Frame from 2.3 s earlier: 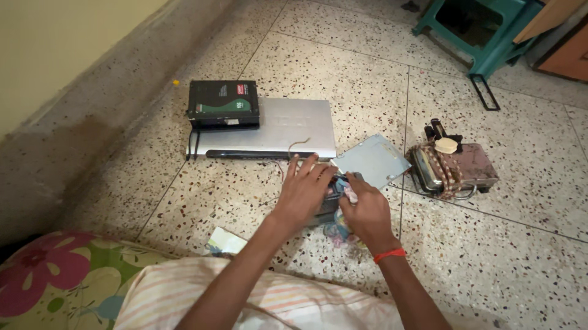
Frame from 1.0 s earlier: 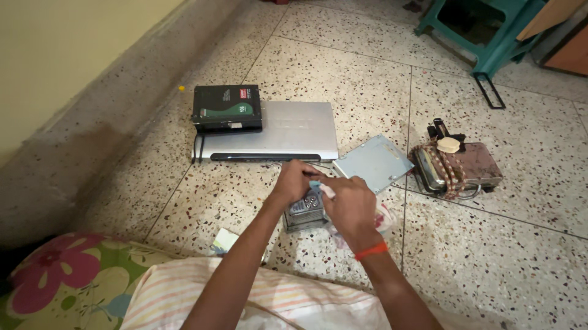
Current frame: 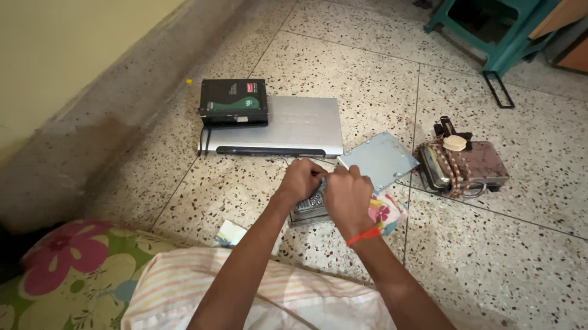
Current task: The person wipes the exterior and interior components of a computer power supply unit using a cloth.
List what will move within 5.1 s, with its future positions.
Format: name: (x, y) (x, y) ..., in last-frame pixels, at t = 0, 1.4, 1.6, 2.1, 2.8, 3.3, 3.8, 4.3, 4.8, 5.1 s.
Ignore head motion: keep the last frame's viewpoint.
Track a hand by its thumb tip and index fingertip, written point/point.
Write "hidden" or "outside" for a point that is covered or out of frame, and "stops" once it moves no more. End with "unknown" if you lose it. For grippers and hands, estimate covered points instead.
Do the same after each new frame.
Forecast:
grey metal power supply unit with wires: (314, 204) (312, 203) (320, 199) (312, 204) (323, 199) stops
colourful floral cloth: (384, 211) (378, 220) (334, 206) (377, 219) (355, 192) (341, 220) (344, 196) (339, 219) (353, 234) (338, 232)
left hand: (321, 177)/(327, 172) (327, 171)/(325, 168) (327, 169)/(325, 166) (324, 169)/(325, 165) (323, 170)/(325, 166) (321, 167)/(327, 156) (337, 179)/(338, 172) (336, 177)/(335, 167) (338, 178)/(334, 170) (339, 178)/(333, 172)
right hand: (333, 184)/(332, 183) (328, 197)/(325, 182) (334, 209)/(332, 197) (320, 197)/(324, 180) (334, 210)/(335, 190) (342, 204)/(346, 189) (343, 205)/(346, 190) (339, 194)/(339, 180) (345, 195)/(344, 188) (341, 196)/(344, 189)

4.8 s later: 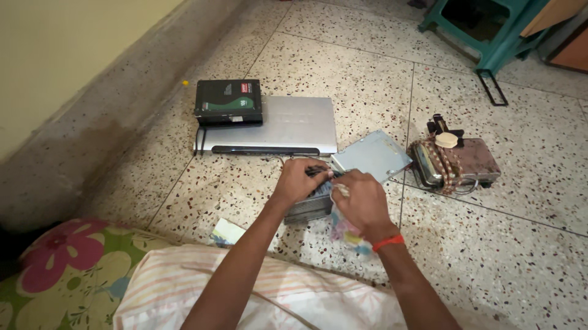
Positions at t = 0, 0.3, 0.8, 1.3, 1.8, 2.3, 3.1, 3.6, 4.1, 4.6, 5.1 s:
colourful floral cloth: (345, 229) (331, 227) (345, 223) (349, 218) (358, 213) (352, 220) (354, 219) (352, 219) (378, 220) (341, 193) (347, 223)
left hand: (329, 174)/(327, 167) (331, 175)/(325, 168) (331, 173)/(325, 167) (336, 176)/(325, 169) (334, 173)/(324, 169) (333, 176)/(323, 168) (335, 176)/(325, 168) (332, 176)/(323, 168) (334, 174)/(323, 166) (334, 175)/(324, 168) (345, 195)/(329, 160)
right hand: (336, 191)/(336, 184) (333, 192)/(336, 184) (347, 185)/(351, 172) (364, 172)/(366, 167) (387, 174)/(390, 169) (356, 184)/(352, 170) (359, 186)/(358, 171) (360, 172)/(362, 166) (340, 198)/(346, 175) (342, 199)/(344, 180) (367, 182)/(371, 170)

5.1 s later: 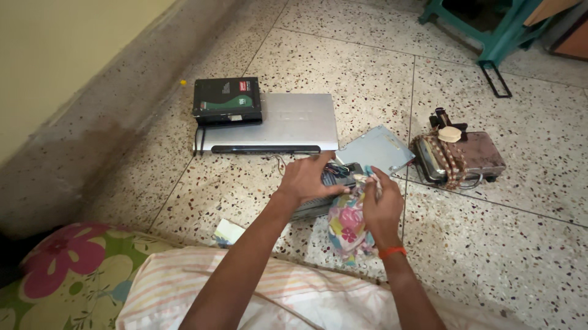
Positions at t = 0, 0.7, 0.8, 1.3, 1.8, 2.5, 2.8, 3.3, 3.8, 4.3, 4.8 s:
grey metal power supply unit with wires: (323, 199) (324, 196) (323, 196) (323, 196) (321, 197) (326, 198) (325, 199) (325, 202) (331, 203) (337, 205) (334, 199)
colourful floral cloth: (350, 220) (349, 223) (342, 227) (351, 224) (345, 228) (369, 217) (362, 213) (372, 226) (367, 229) (369, 229) (376, 223)
left hand: (347, 192)/(331, 157) (341, 169)/(331, 166) (342, 169)/(330, 166) (341, 170)/(332, 169) (340, 169)/(331, 167) (341, 177)/(336, 171) (344, 179)/(335, 171) (345, 192)/(336, 176) (341, 210)/(333, 178) (338, 206)/(331, 184) (335, 197)/(335, 183)
right hand: (370, 179)/(373, 166) (351, 184)/(355, 176) (342, 185)/(346, 178) (346, 187)/(350, 183) (339, 183)/(348, 178) (367, 179)/(367, 173) (366, 172)/(364, 165) (379, 183)/(383, 172) (359, 181)/(360, 176) (356, 179)/(360, 175) (362, 182)/(356, 173)

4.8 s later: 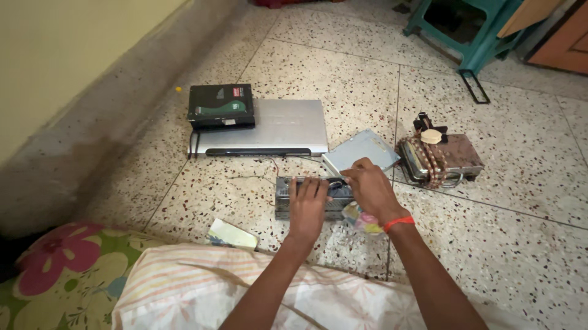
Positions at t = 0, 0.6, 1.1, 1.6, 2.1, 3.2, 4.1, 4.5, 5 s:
colourful floral cloth: (362, 218) (361, 217) (365, 223) (353, 229) (352, 226) (357, 235) (356, 233) (368, 231) (358, 226)
left hand: (324, 196)/(324, 182) (330, 196)/(326, 184) (319, 207)/(327, 186) (320, 210)/(326, 193) (320, 214)/(327, 196) (322, 216)/(308, 184) (318, 205)/(307, 181) (315, 200)/(312, 186) (312, 201)/(311, 188)
right hand: (349, 180)/(343, 172) (346, 169)/(348, 168) (348, 185)/(347, 179) (342, 178)/(342, 178) (348, 191)/(342, 185) (348, 188)/(352, 181) (355, 185)/(361, 178) (368, 189)/(366, 180) (342, 181)/(344, 176)

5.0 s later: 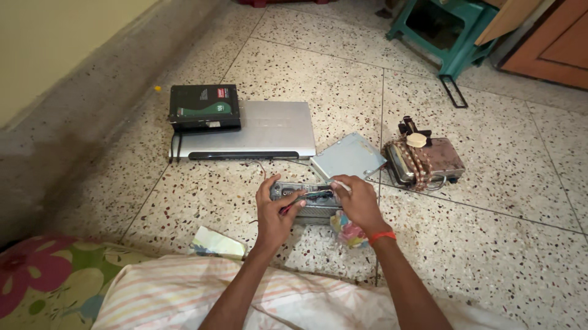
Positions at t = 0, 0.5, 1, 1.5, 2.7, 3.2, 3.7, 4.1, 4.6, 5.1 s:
grey metal power supply unit with wires: (310, 201) (310, 202) (309, 200) (311, 201) (295, 194) (297, 197) (304, 197) (310, 197) stops
colourful floral cloth: (349, 229) (349, 228) (343, 231) (346, 229) (329, 192) (326, 199) (342, 185) (359, 176) (327, 186) (343, 184)
right hand: (333, 184)/(334, 179) (335, 174)/(335, 175) (338, 184)/(334, 176) (340, 190)/(342, 175) (336, 184)/(350, 165) (337, 200)/(326, 181) (359, 171)/(371, 144) (357, 180)/(350, 156) (314, 201)/(324, 175) (346, 155)/(340, 179)

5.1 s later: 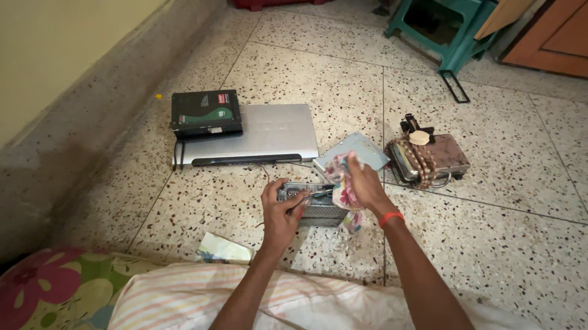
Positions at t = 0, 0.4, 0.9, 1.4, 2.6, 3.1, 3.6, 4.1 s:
grey metal power supply unit with wires: (313, 203) (313, 204) (306, 202) (303, 202) (306, 209) (300, 208) (309, 211) (316, 209)
colourful floral cloth: (345, 188) (343, 202) (341, 204) (338, 202) (333, 209) (323, 196) (343, 203) (348, 229)
left hand: (305, 206)/(306, 191) (304, 213)/(307, 196) (325, 214)/(325, 193) (331, 209)/(321, 198) (320, 212)/(259, 185) (317, 210)/(265, 189) (321, 215)/(268, 193) (322, 211)/(266, 188)
right hand: (348, 159)/(343, 182) (325, 181)/(326, 171) (331, 183)/(332, 173) (329, 184)/(333, 175) (315, 185)/(331, 185) (316, 203)/(323, 189) (343, 179)/(345, 190) (359, 202)/(354, 201)

